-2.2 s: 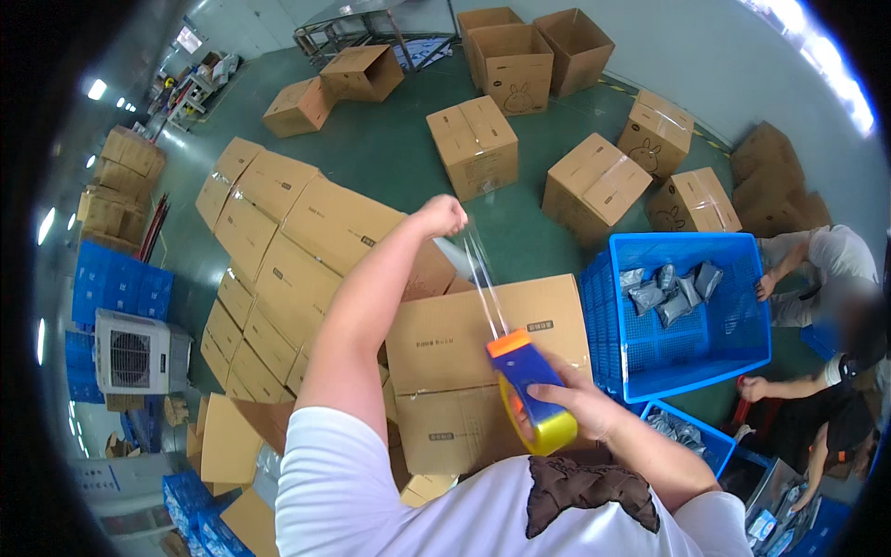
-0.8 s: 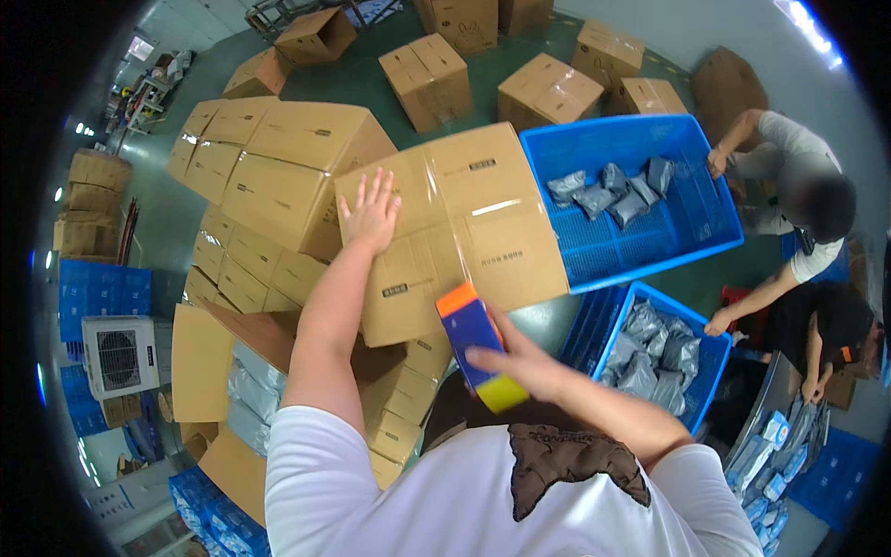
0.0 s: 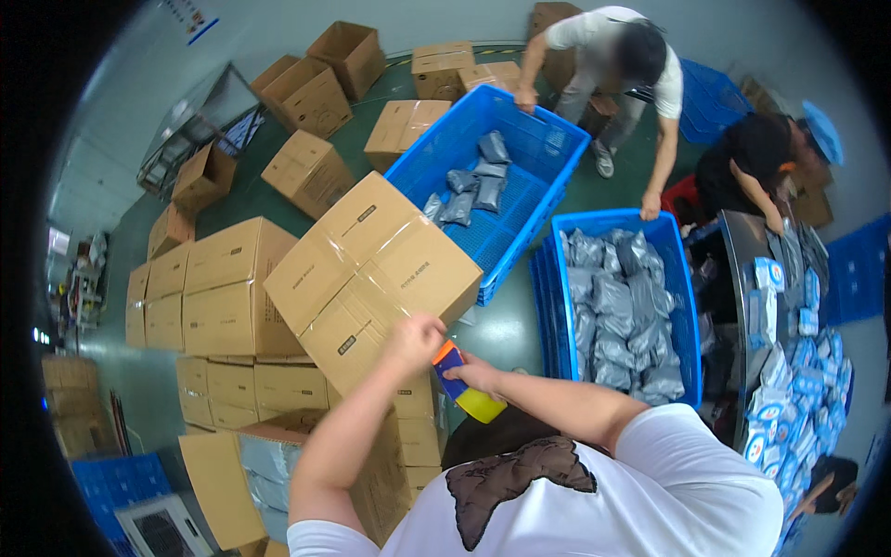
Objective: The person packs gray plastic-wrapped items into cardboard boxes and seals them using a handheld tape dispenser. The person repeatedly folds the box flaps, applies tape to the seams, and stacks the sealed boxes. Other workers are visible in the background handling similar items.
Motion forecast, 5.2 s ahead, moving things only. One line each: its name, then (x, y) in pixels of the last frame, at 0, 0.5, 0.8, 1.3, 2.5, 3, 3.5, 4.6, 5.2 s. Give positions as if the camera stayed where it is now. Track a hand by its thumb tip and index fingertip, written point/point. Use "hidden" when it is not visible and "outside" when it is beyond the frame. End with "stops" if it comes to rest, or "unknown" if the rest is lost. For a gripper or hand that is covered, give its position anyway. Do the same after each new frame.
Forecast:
blue and orange tape dispenser: (465, 382) (525, 399) (555, 381) (591, 346) (474, 364) (463, 282) (481, 229) (273, 526) (271, 532)
cardboard box with rabbit print: (373, 281) (376, 285) (381, 277) (375, 280) (312, 274) (316, 269) (308, 289) stops
cardboard box of gray packages: (278, 480) (278, 480) (278, 480) (278, 480) (278, 480) (278, 480) (278, 480) (265, 511) (267, 506)
left hand: (419, 324)/(420, 318) (446, 356)/(428, 338) (470, 332)/(451, 335) (384, 385)/(397, 380) (268, 315)/(254, 349) (356, 323)/(333, 359) (434, 482)/(407, 508) outside outside
right hand: (441, 375)/(444, 357) (501, 396)/(515, 381) (533, 378)/(544, 357) (579, 332)/(582, 323) (455, 327)/(456, 321) (448, 247)/(467, 248) (463, 224)/(461, 204) outside/(247, 530) (309, 550)/(243, 530)

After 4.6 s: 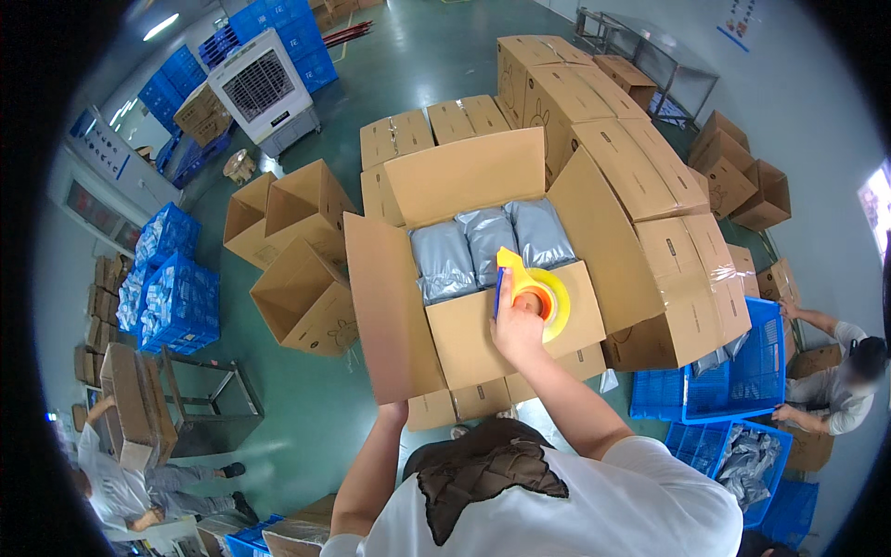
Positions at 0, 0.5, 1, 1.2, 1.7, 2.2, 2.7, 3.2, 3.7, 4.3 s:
blue and orange tape dispenser: (526, 294) (534, 297) (524, 315) (519, 319) (523, 338) (692, 258) (559, 275) (563, 272) (562, 258) (600, 290)
cardboard box of gray packages: (494, 272) (489, 271) (499, 271) (496, 272) (512, 296) (510, 295) (498, 301) (488, 294) (507, 294) (528, 288)
left hand: (393, 366)/(392, 347) (349, 257)/(363, 257) (391, 212)/(403, 219) (414, 194)/(418, 192) (483, 328)/(525, 301) (476, 326)/(512, 321) (475, 325)/(506, 320) (365, 283)/(387, 298) (499, 274)/(515, 235) (492, 287)/(507, 253)
right hand: (492, 324)/(514, 273) (515, 324)/(528, 275) (496, 325)/(532, 289) (489, 330)/(525, 295) (489, 341)/(542, 331) (649, 252)/(708, 258) (527, 285)/(558, 257) (533, 278)/(563, 254) (523, 266)/(554, 240) (568, 274)/(592, 269)

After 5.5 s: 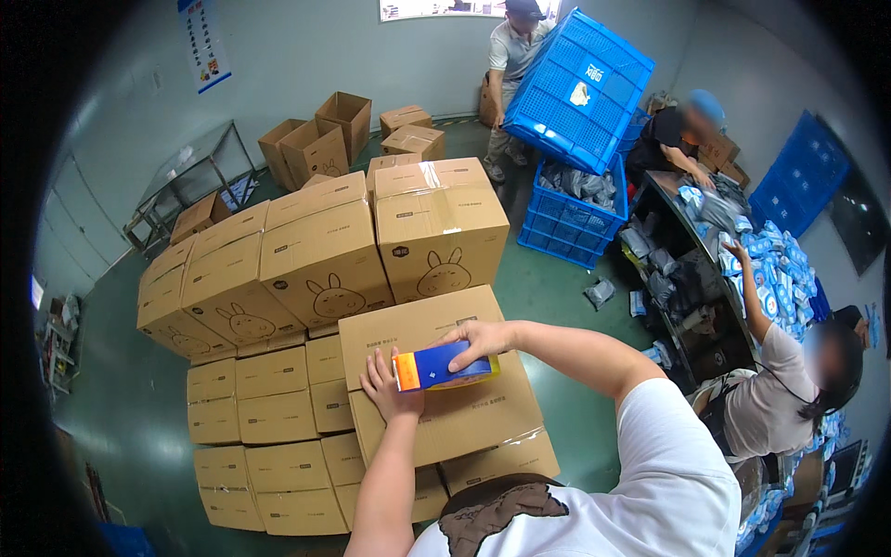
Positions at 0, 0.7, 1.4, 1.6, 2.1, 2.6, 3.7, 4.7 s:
left hand: (410, 370)/(394, 352) (393, 369)/(406, 365) (379, 356)/(386, 354) (384, 354)/(396, 352) (410, 365)/(417, 359) (412, 365)/(416, 358) (342, 391)/(339, 380) (350, 375)/(340, 364)
right hand: (453, 371)/(433, 356) (455, 368)/(432, 354) (450, 353)/(431, 339) (442, 360)/(424, 346) (445, 362)/(427, 348) (442, 363)/(424, 349) (450, 362)/(450, 349) (440, 365)/(442, 355)

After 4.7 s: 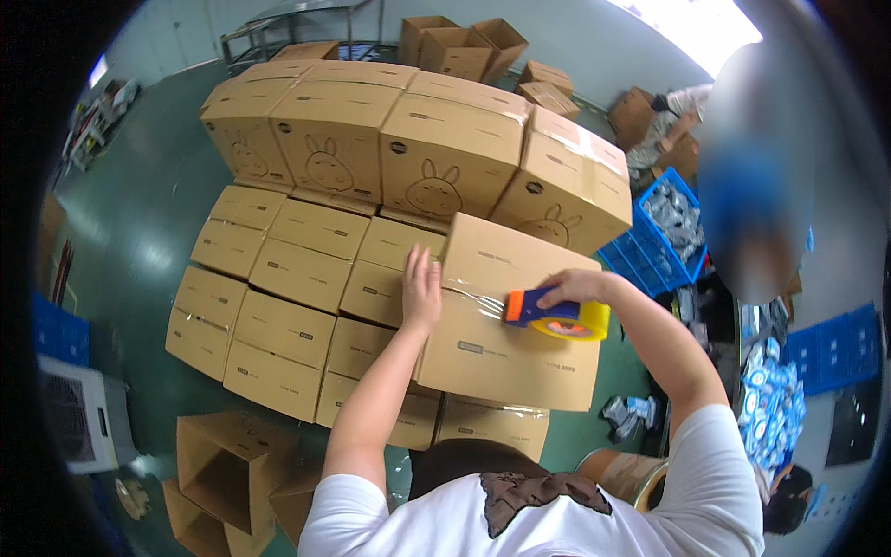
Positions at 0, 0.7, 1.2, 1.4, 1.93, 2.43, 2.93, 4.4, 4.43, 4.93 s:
blue and orange tape dispenser: (554, 312) (626, 361) (577, 383) (607, 400) (599, 395) (553, 383) (542, 315) (513, 446) (508, 455) (474, 443)
left hand: (440, 268)/(429, 253) (475, 294)/(464, 257) (546, 368)/(548, 343) (554, 390)/(541, 370) (578, 343)/(575, 351) (536, 326)/(534, 333) (530, 206)/(527, 204) (510, 297)/(510, 281) (520, 313)/(520, 287) (505, 402)/(530, 378)
right hand: (542, 307)/(538, 298) (623, 361)/(611, 346) (561, 389)/(565, 383) (607, 395)/(604, 383) (613, 406)/(608, 373) (564, 400)/(566, 363) (545, 321)/(553, 303) (525, 448)/(519, 419) (517, 456)/(515, 428) (472, 434)/(478, 423)

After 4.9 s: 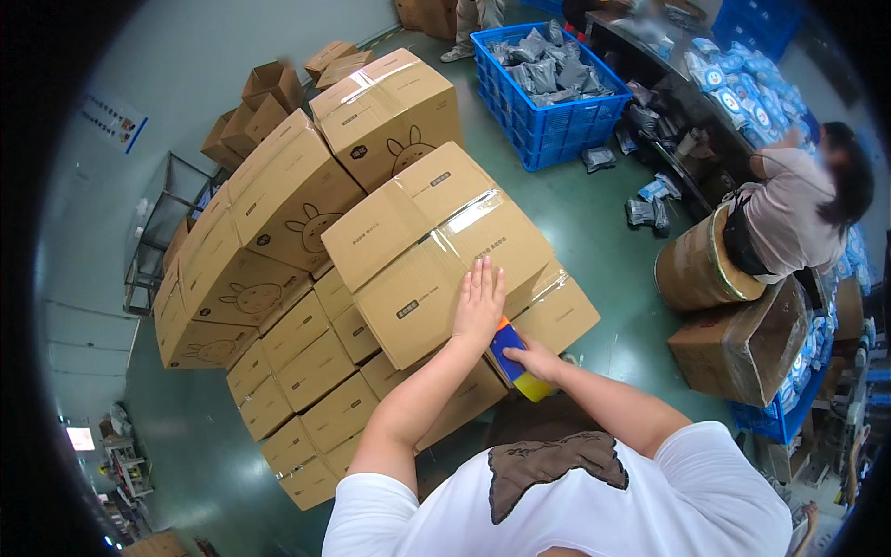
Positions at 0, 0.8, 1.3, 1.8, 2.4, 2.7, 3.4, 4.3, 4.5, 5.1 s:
blue and orange tape dispenser: (518, 359) (667, 369) (686, 324) (669, 259) (654, 146) (642, 158) (600, 143) (540, 137) (543, 151) (549, 154)
left hand: (501, 307)/(495, 270) (487, 317)/(483, 311) (592, 343)/(585, 338) (543, 291)/(536, 294) (526, 151)/(519, 158) (516, 172)/(511, 178) (507, 171)/(503, 179) (554, 140)/(544, 145) (557, 152)/(547, 159) (565, 157)/(555, 160)
right hand: (504, 355)/(509, 341) (657, 354)/(665, 348) (682, 325)/(684, 312) (667, 261)/(664, 252) (648, 136)/(647, 135) (637, 149)/(646, 151) (593, 142)/(606, 139) (648, 132)/(658, 135) (649, 120)/(660, 130) (649, 112)/(658, 116)

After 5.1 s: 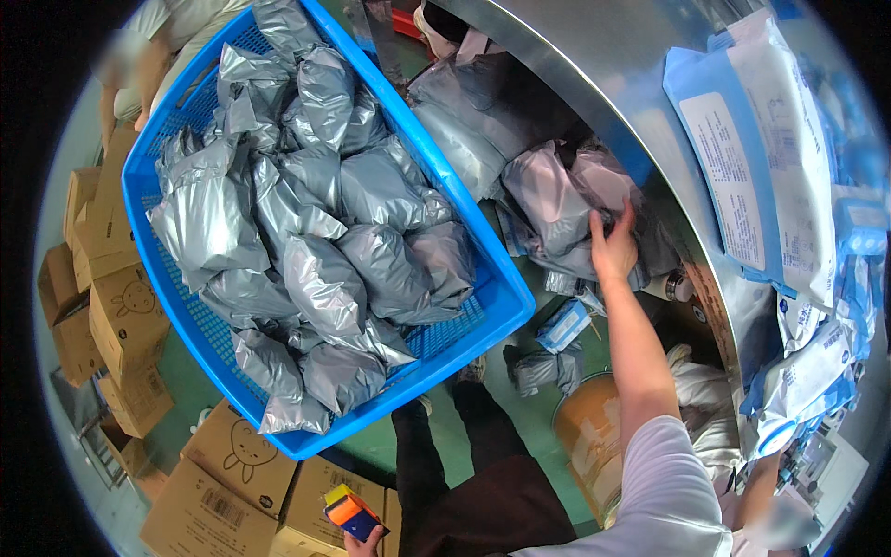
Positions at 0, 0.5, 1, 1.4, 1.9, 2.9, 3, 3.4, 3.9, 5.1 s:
blue and orange tape dispenser: (354, 514) (342, 511) (348, 507) (353, 508) (355, 518) (347, 510) (346, 506) (354, 509) (339, 496) (395, 495)
gray plastic-wrapped package: (546, 195) (530, 258) (276, 340) (276, 340) (276, 340) (276, 340) (276, 340) (276, 340) (276, 340) hidden
gray plastic-wrapped package: (574, 259) (627, 277) (449, 320) (449, 320) (449, 320) hidden hidden hidden hidden hidden
gray plastic-wrapped package: (604, 178) (604, 178) (612, 186) (571, 193) (321, 265) (321, 265) (321, 265) (321, 265) (321, 265) hidden
gray plastic-wrapped package: hidden hidden (493, 54) (493, 54) (506, 55) (344, 149) (344, 149) (344, 149) (344, 149) hidden
gray plastic-wrapped package: hidden hidden hidden hidden hidden (565, 180) (576, 176) (595, 209) (337, 380) hidden
gray plastic-wrapped package: (530, 370) (530, 370) (530, 370) (530, 370) (530, 370) (530, 370) (530, 370) (530, 370) (530, 370) (489, 384)
left hand: (378, 527)/(365, 518) (365, 524)/(354, 518) (370, 518)/(361, 510) (377, 522)/(368, 514) (377, 528)/(370, 520) (369, 525)/(361, 518) (371, 526)/(363, 520) (375, 523)/(368, 515) (359, 515)/(342, 500) (414, 517)/(403, 499)
right hand: (593, 215)/(614, 214) (541, 337)/(572, 341) (605, 193)/(651, 205) (601, 213)/(630, 206) (511, 76)/(519, 64) (562, 216)/(583, 207) (572, 207)/(586, 201) (608, 239)/(609, 243) (386, 431)/(389, 415) (484, 357)/(494, 350)

